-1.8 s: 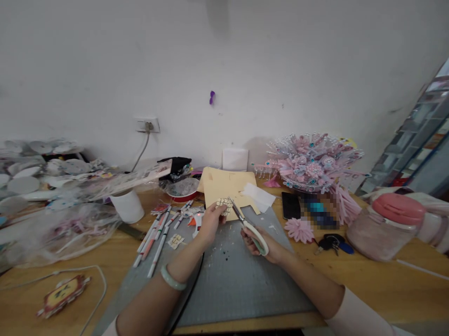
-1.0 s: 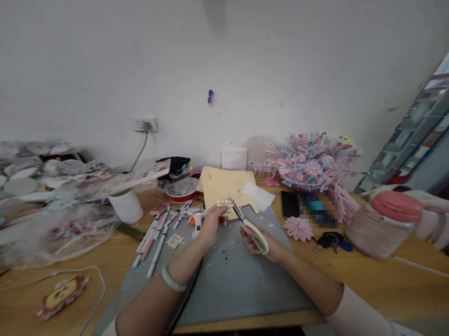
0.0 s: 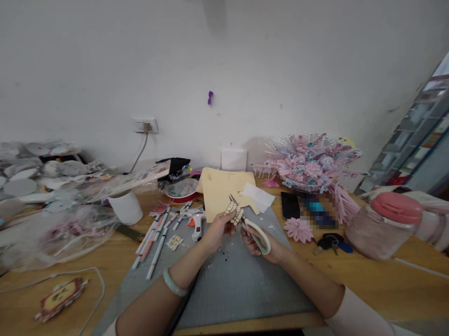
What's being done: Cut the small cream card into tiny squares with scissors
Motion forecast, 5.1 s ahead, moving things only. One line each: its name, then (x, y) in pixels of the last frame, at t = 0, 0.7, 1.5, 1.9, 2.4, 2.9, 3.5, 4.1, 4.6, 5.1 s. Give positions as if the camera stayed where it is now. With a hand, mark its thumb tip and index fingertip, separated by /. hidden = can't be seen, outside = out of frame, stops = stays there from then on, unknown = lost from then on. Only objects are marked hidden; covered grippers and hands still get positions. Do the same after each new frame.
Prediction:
small cream card with grid pattern: (234, 213) (232, 212) (228, 211) (226, 211) (221, 206) (219, 203) (220, 203) (222, 201) (222, 207) (222, 207)

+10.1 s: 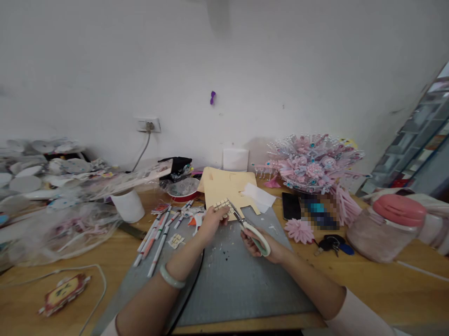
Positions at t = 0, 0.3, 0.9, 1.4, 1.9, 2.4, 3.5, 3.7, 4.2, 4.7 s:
left hand: (231, 207)/(226, 216) (231, 206)/(230, 217) (234, 206)/(236, 221) (233, 205)/(235, 217) (234, 208)/(231, 221) unknown

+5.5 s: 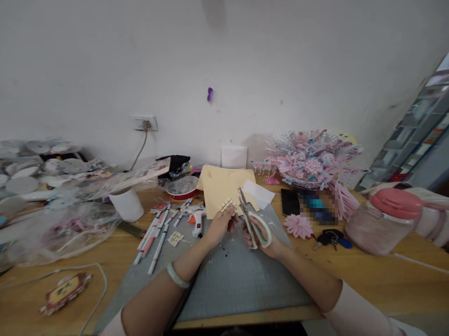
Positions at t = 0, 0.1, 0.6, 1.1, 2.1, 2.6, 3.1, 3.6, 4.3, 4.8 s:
small cream card with grid pattern: (227, 206) (227, 207) (225, 209) (227, 210) (225, 213) (225, 212) (224, 211) (223, 211) (221, 204) (218, 203)
right hand: (248, 217)/(243, 229) (248, 218)/(242, 230) (244, 223)/(238, 233) (243, 223)/(240, 235) (244, 225)/(240, 234) (244, 225)/(240, 233) (242, 226)/(241, 233) stops

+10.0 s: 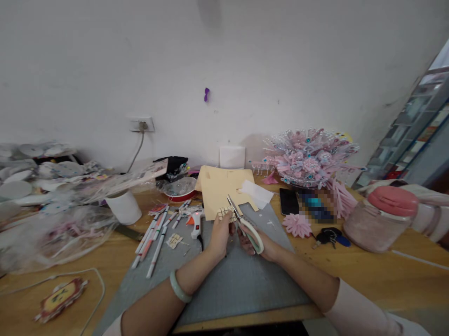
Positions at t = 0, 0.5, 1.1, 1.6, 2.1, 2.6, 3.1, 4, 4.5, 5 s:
scissors with white and green handles: (243, 224) (243, 223) (242, 224) (242, 225) (242, 227) (240, 230) (243, 225) (245, 222) (249, 217) (261, 212)
small cream card with grid pattern: (223, 214) (221, 210) (218, 205) (218, 203) (219, 200) (222, 200) (222, 199) (224, 203) (224, 203) (241, 214)
left hand: (233, 209)/(231, 217) (229, 209)/(226, 211) (226, 206)/(222, 211) (225, 205)/(220, 209) (223, 202)/(218, 203) (221, 198)/(218, 199) (221, 199)/(218, 203) (229, 205)/(226, 216) (230, 206)/(227, 215) (246, 218)/(241, 223)
right hand: (238, 226)/(239, 234) (240, 226)/(239, 235) (239, 226)/(240, 236) (237, 227)/(240, 236) (237, 228)/(240, 238) (237, 231)/(238, 241) (238, 227)/(239, 237) (241, 223)/(241, 231) (245, 217)/(243, 227) (248, 216)/(251, 217)

